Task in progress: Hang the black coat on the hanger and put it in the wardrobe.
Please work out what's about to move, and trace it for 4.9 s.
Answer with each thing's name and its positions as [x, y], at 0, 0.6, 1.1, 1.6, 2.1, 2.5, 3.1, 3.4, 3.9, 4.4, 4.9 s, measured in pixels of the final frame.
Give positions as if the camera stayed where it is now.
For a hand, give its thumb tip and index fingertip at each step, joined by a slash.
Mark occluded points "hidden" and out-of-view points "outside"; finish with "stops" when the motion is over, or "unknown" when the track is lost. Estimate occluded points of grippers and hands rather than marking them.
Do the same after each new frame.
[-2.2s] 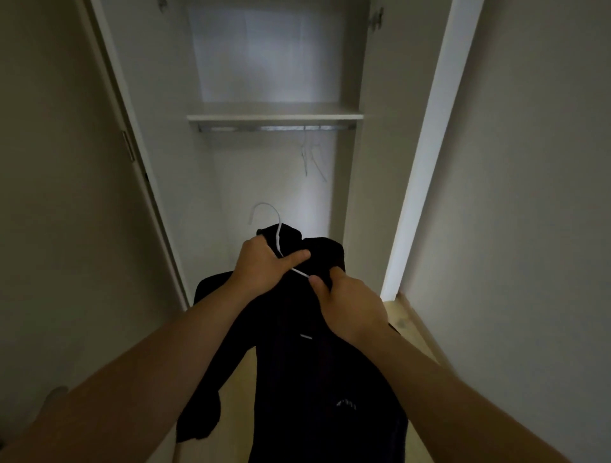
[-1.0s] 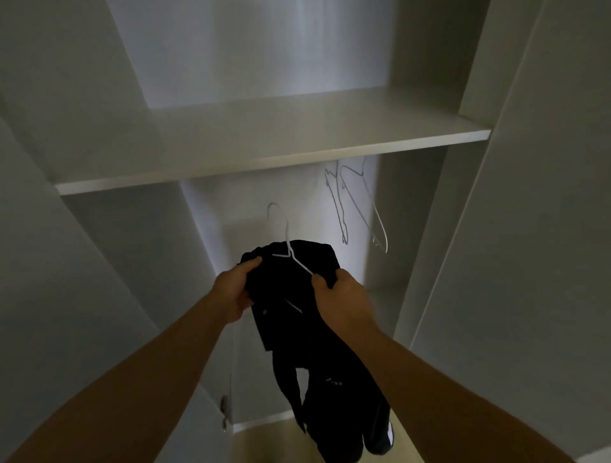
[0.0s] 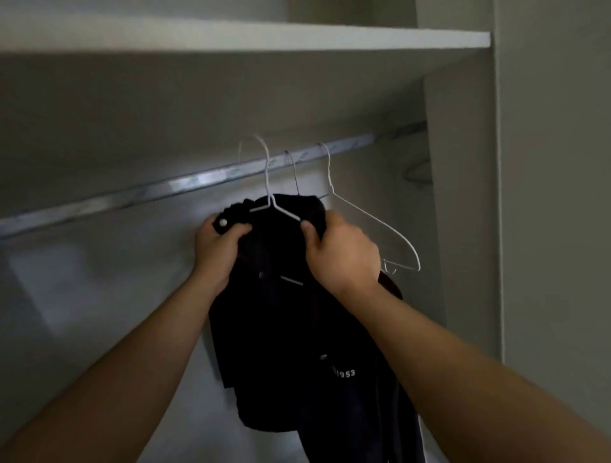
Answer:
black coat: [301, 334] [288, 347] [272, 365] [278, 356] [301, 336] [322, 331] [329, 326] [332, 316] [318, 322] [307, 352] [306, 336]
white wire hanger: [272, 206] [249, 197] [234, 222] [239, 218] [253, 211] [263, 205] [287, 201] [298, 195] [298, 199] [299, 270] [299, 270]
pair of empty white hangers: [353, 212] [353, 212] [353, 212] [333, 218] [363, 194] [395, 199] stops
left hand: [249, 226]/[243, 221] [227, 234]/[216, 226] [221, 268]/[210, 257] [251, 249]/[201, 229] [268, 252]/[240, 247] [278, 247]/[256, 237] [298, 238]/[285, 227] [294, 236]/[289, 225] [287, 273]/[289, 270] [294, 316]/[271, 294] [298, 389]/[297, 382]
right hand: [306, 220]/[325, 230] [272, 207]/[288, 223] [255, 234]/[284, 251] [339, 220]/[350, 211] [389, 209]/[387, 191] [369, 182]/[374, 188] [322, 218]/[341, 222] [331, 207]/[345, 214] [301, 206]/[308, 197] [322, 320]/[341, 306] [326, 358]/[326, 363]

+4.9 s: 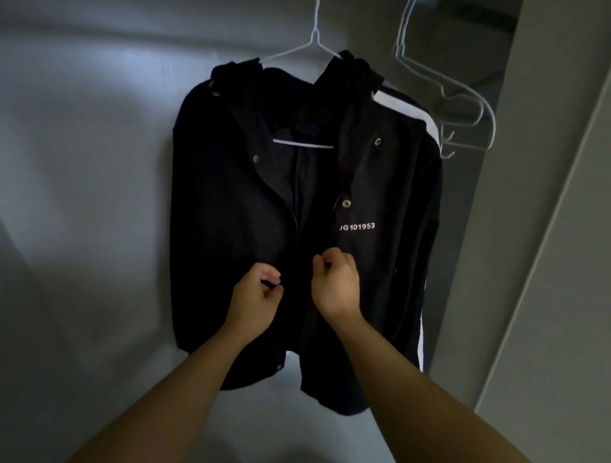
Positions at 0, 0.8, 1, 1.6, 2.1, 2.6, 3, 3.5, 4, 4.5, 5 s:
black coat: [301, 229] [325, 236] [328, 237] [325, 224] [323, 225] [323, 228] [312, 227] [313, 226] [309, 226] [306, 232] [303, 235]
left hand: [279, 288]/[280, 278] [305, 291]/[300, 298] [284, 227]/[277, 226] [313, 319]/[306, 322] [299, 295]/[292, 308] [301, 368]/[304, 349] [292, 376]/[292, 383] [312, 364]/[301, 366] [330, 381]/[329, 372] [344, 374]/[336, 369] [339, 370]/[328, 372]
right hand: [320, 256]/[319, 262] [309, 308]/[312, 298] [322, 302]/[320, 304] [312, 322]/[315, 337] [293, 362]/[301, 360] [320, 326]/[322, 331] [335, 325]/[339, 319] [323, 370]/[327, 379] [345, 393]/[338, 401] [333, 391]/[330, 408] [337, 392]/[335, 406]

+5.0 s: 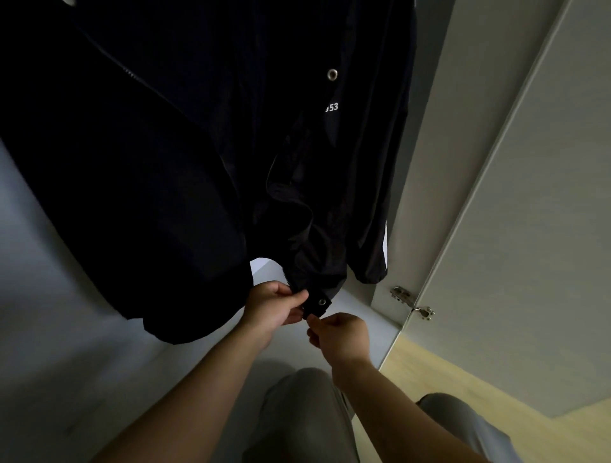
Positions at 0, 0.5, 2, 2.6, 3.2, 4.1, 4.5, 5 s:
black coat: [229, 143] [226, 146] [240, 155] [238, 159] [238, 161] [231, 169] [247, 171] [251, 166]
left hand: [307, 293]/[296, 298] [256, 312]/[253, 328] [292, 313]/[283, 305] [293, 323]/[275, 306] [283, 334]/[276, 322] [267, 338]/[263, 323] [246, 317]/[242, 320] [257, 321]/[248, 316]
right hand: [309, 315]/[310, 329] [298, 317]/[303, 323] [307, 317]/[309, 318] [299, 323]/[302, 322] [289, 338]/[279, 353] [273, 318]/[269, 317] [267, 301]/[263, 311] [257, 302]/[254, 315]

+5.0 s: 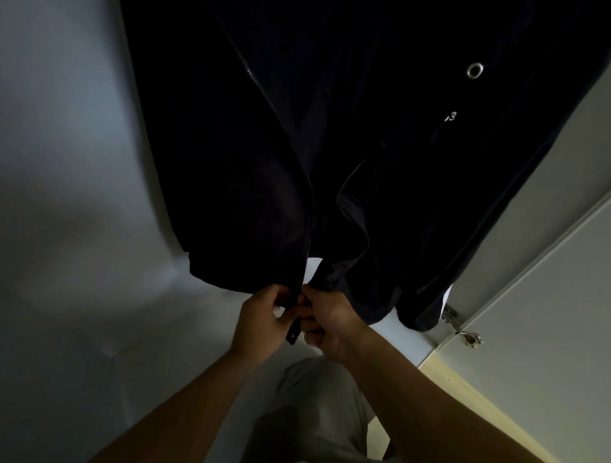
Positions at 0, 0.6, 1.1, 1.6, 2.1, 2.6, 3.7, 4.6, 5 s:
black coat: [329, 148] [350, 142] [360, 132] [385, 91] [378, 95] [377, 84] [370, 137] [365, 92] [402, 79]
left hand: [302, 307]/[294, 300] [296, 274]/[280, 278] [306, 239]/[292, 248] [318, 212]/[314, 214] [310, 198]/[302, 209] [326, 159]/[312, 172] [345, 10]/[326, 33] [361, 17]/[320, 55] outside
right hand: [307, 289]/[305, 302] [320, 230]/[318, 239] [325, 198]/[321, 210] [324, 179]/[316, 200] [323, 172]/[319, 189] [347, 110]/[341, 132] outside outside outside

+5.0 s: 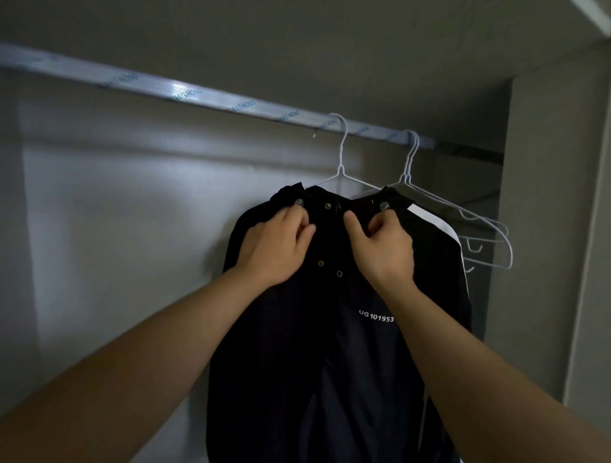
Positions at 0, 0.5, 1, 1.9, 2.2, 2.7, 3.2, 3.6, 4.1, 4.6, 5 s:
black coat: [334, 334] [325, 329] [319, 322] [315, 317] [321, 322] [344, 326] [336, 325] [338, 328] [328, 323] [315, 321] [314, 321]
left hand: [311, 226]/[303, 225] [309, 211]/[321, 192] [308, 201]/[315, 192] [301, 217]/[303, 188] [291, 227]/[286, 214] [308, 250]/[302, 263] [311, 251]/[305, 259] [311, 258]/[302, 256] [308, 259]/[303, 266] [301, 256]/[299, 269] [298, 254]/[292, 268]
right hand: [352, 210]/[367, 232] [334, 208]/[332, 203] [316, 199]/[317, 182] [315, 204]/[326, 197] [314, 205]/[321, 200] [300, 284]/[326, 267] [327, 283]/[323, 264] [320, 263]/[324, 262] [320, 268]/[321, 257] [309, 260]/[322, 258] [309, 259]/[316, 257]

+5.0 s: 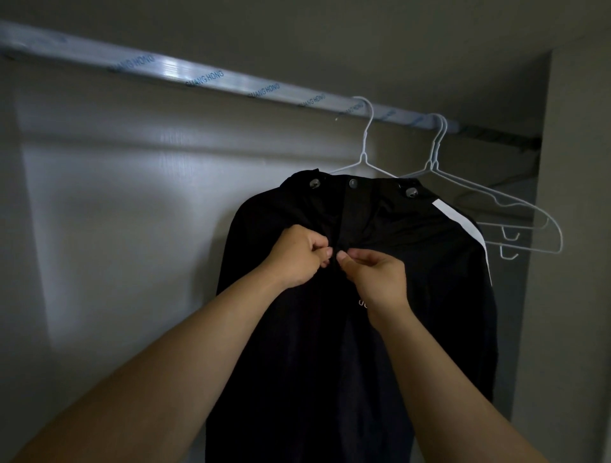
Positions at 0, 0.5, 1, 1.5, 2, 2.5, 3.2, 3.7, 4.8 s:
black coat: [348, 320] [367, 341] [365, 321] [359, 354] [373, 375] [376, 359] [350, 350] [362, 333] [364, 320]
left hand: [325, 250]/[321, 265] [330, 331]/[331, 335] outside/[311, 448] outside outside outside outside outside [261, 211]/[277, 222]
right hand: [338, 254]/[345, 251] [364, 345]/[363, 359] outside outside outside outside outside outside [290, 175]/[315, 185]

